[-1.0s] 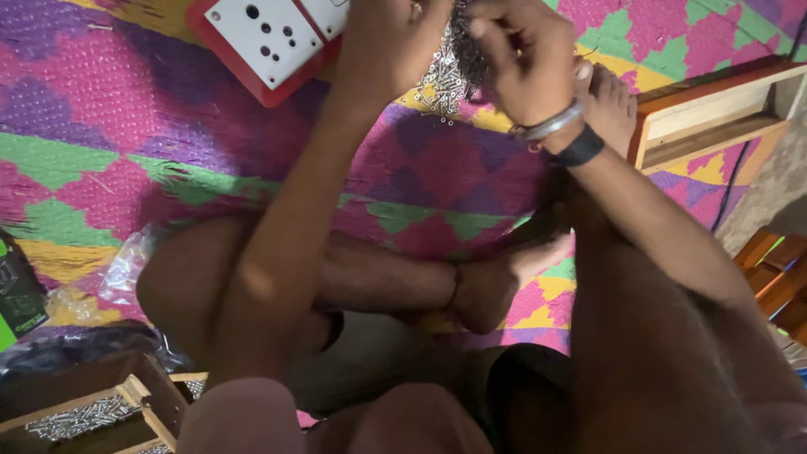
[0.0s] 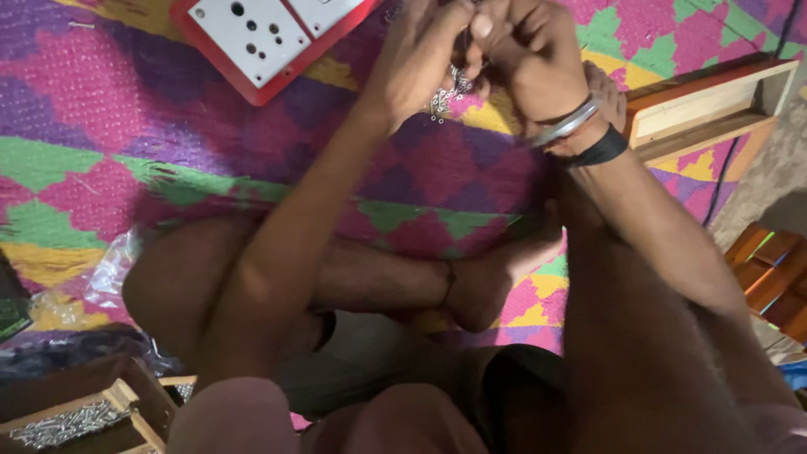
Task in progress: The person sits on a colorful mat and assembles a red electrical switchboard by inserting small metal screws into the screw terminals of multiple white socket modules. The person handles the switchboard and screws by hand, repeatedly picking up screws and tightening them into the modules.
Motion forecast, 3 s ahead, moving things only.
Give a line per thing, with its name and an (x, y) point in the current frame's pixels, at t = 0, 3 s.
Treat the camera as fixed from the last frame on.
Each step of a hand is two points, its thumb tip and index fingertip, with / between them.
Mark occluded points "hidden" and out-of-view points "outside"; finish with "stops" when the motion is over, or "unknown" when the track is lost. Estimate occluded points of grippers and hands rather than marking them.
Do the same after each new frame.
right hand: (475, 19)/(475, 39) (486, 6)/(488, 11)

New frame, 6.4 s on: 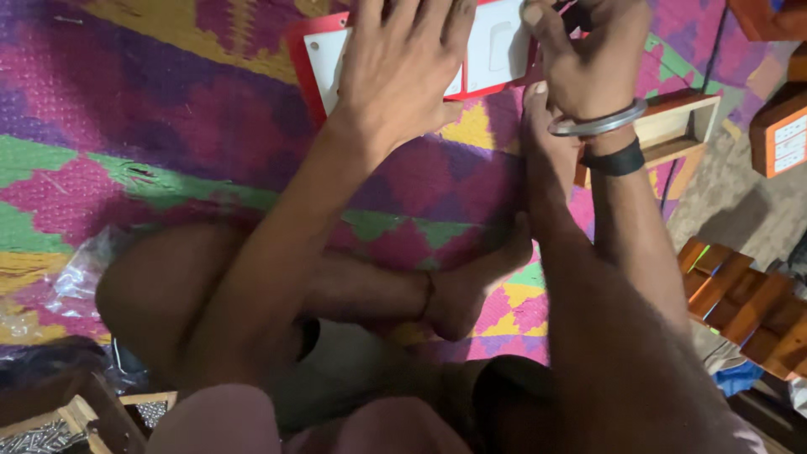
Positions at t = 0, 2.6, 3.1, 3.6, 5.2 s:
red switchboard panel: (435, 53) hidden (374, 50) (383, 56) (384, 71)
right hand: (542, 5)/(546, 10) (430, 9)/(428, 4) (424, 13)/(417, 4) outside outside/(513, 14)

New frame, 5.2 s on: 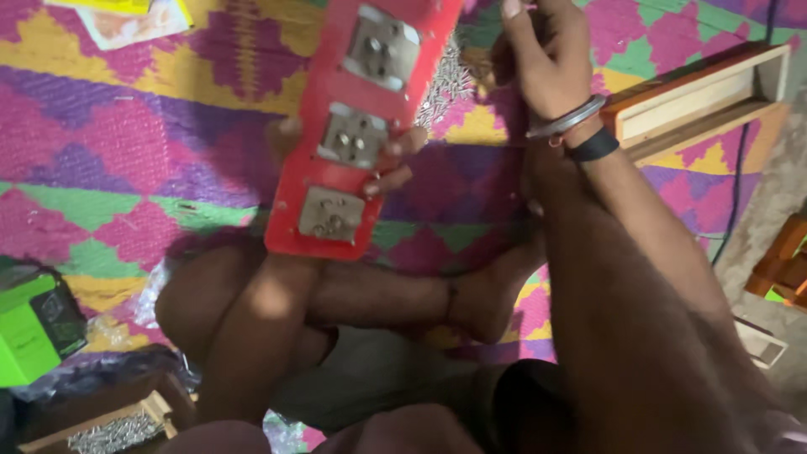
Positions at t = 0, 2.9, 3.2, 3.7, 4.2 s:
red switchboard panel: (366, 101) (362, 79) (359, 83) (364, 84) (359, 68)
left hand: (293, 117)/(391, 109) (307, 67)/(385, 87) (312, 74)/(396, 106) (321, 67)/(402, 96) (320, 67)/(391, 73)
right hand: outside/(506, 17) outside (435, 8)/(432, 10) (433, 4)/(438, 9) (450, 21)/(435, 15)

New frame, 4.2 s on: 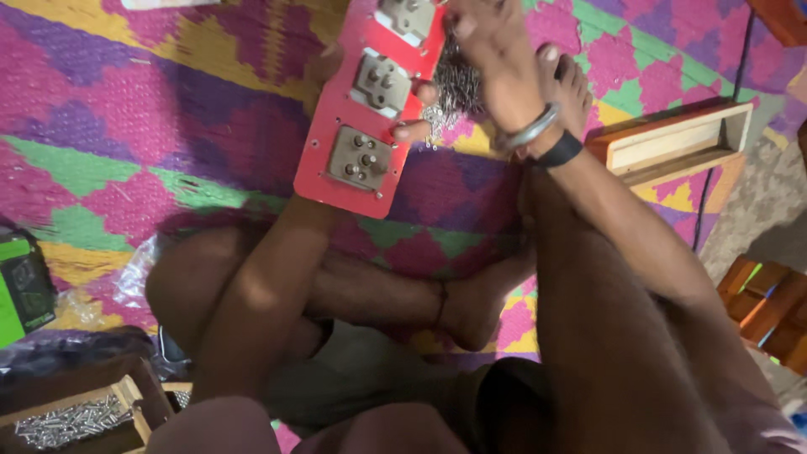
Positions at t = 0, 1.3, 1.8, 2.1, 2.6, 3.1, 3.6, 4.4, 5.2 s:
red switchboard panel: (388, 66) (374, 57) (390, 60) (390, 56) (390, 54) (392, 52) (380, 38) (399, 50) (384, 28)
left hand: (351, 63)/(419, 73) (344, 53)/(401, 50) (340, 43)/(405, 29) (348, 51)/(396, 38) (346, 37)/(416, 37) (350, 34)/(414, 48) (325, 32)/(387, 28) (364, 46)/(403, 41) (345, 36)/(403, 43)
right hand: (469, 35)/(455, 29) (454, 6)/(457, 9) (442, 32)/(436, 35) (439, 31)/(436, 36) (437, 30)/(429, 37) (434, 29)/(431, 31) (439, 54)/(421, 15) (429, 31)/(437, 23) (452, 29)/(434, 8)

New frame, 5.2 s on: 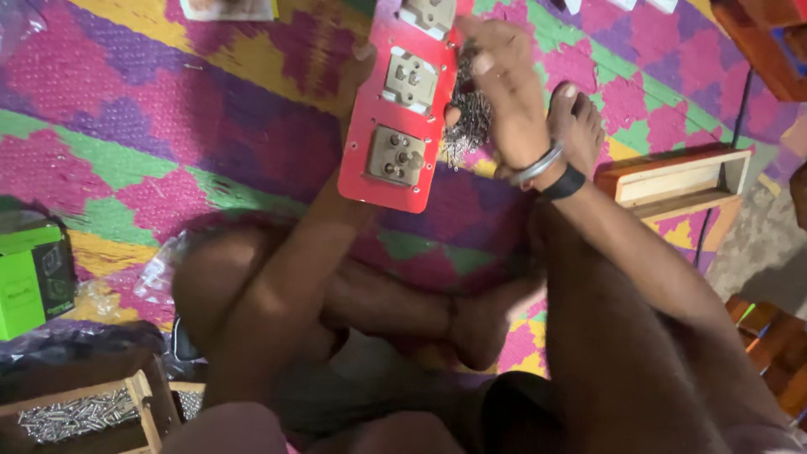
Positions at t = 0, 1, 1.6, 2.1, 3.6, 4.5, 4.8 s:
left hand: (380, 59)/(431, 70) (362, 45)/(435, 53) (367, 41)/(450, 55) (361, 51)/(443, 65) (377, 65)/(449, 62) (369, 54)/(439, 60) (366, 63)/(442, 73)
right hand: (479, 62)/(463, 42) (477, 66)/(464, 24) (456, 71)/(453, 32) (451, 74)/(452, 35) (454, 72)/(458, 52) (453, 78)/(450, 42) (451, 78)/(454, 53)

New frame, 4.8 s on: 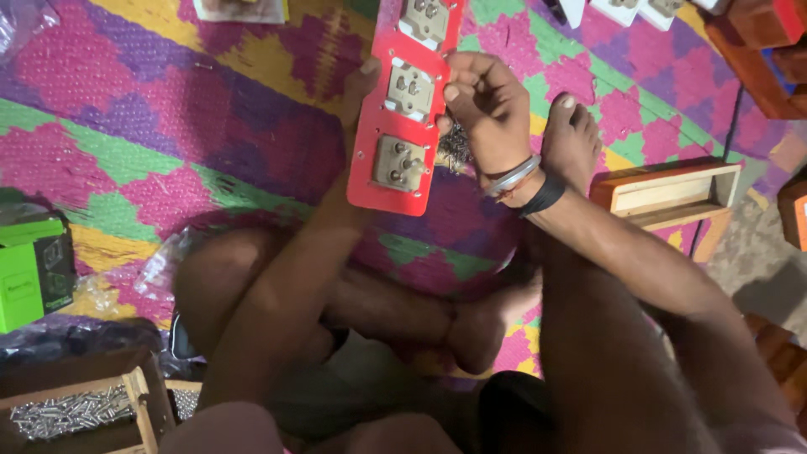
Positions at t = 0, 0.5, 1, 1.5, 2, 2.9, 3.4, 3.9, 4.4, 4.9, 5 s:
red switchboard panel: (414, 61) (465, 96) (444, 74) (409, 70) (412, 81) (423, 85) (426, 98) (390, 77) (402, 95) stops
white five-pin socket module: hidden hidden (549, 14) (587, 38) (516, 63) (517, 49) (505, 48) (478, 42) (489, 58) (485, 61) (485, 65)
left hand: (369, 63)/(444, 76) (429, 94)/(493, 103) (460, 119)/outside (412, 112)/outside (415, 113)/(433, 12) (429, 129)/(439, 17) (442, 132)/(445, 29) (411, 113)/(400, 13) (425, 128)/(430, 26) (419, 133)/(431, 31) (417, 136)/(432, 36)
right hand: (453, 81)/(456, 57) (544, 38)/(538, 36) (554, 13)/(554, 12) (580, 58)/(618, 7) (528, 78)/(547, 27) (567, 46)/(556, 51) (561, 45)/(545, 46) (507, 104)/(533, 84) (509, 89)/(522, 80) (575, 64)/(576, 75) (572, 63)/(567, 77)

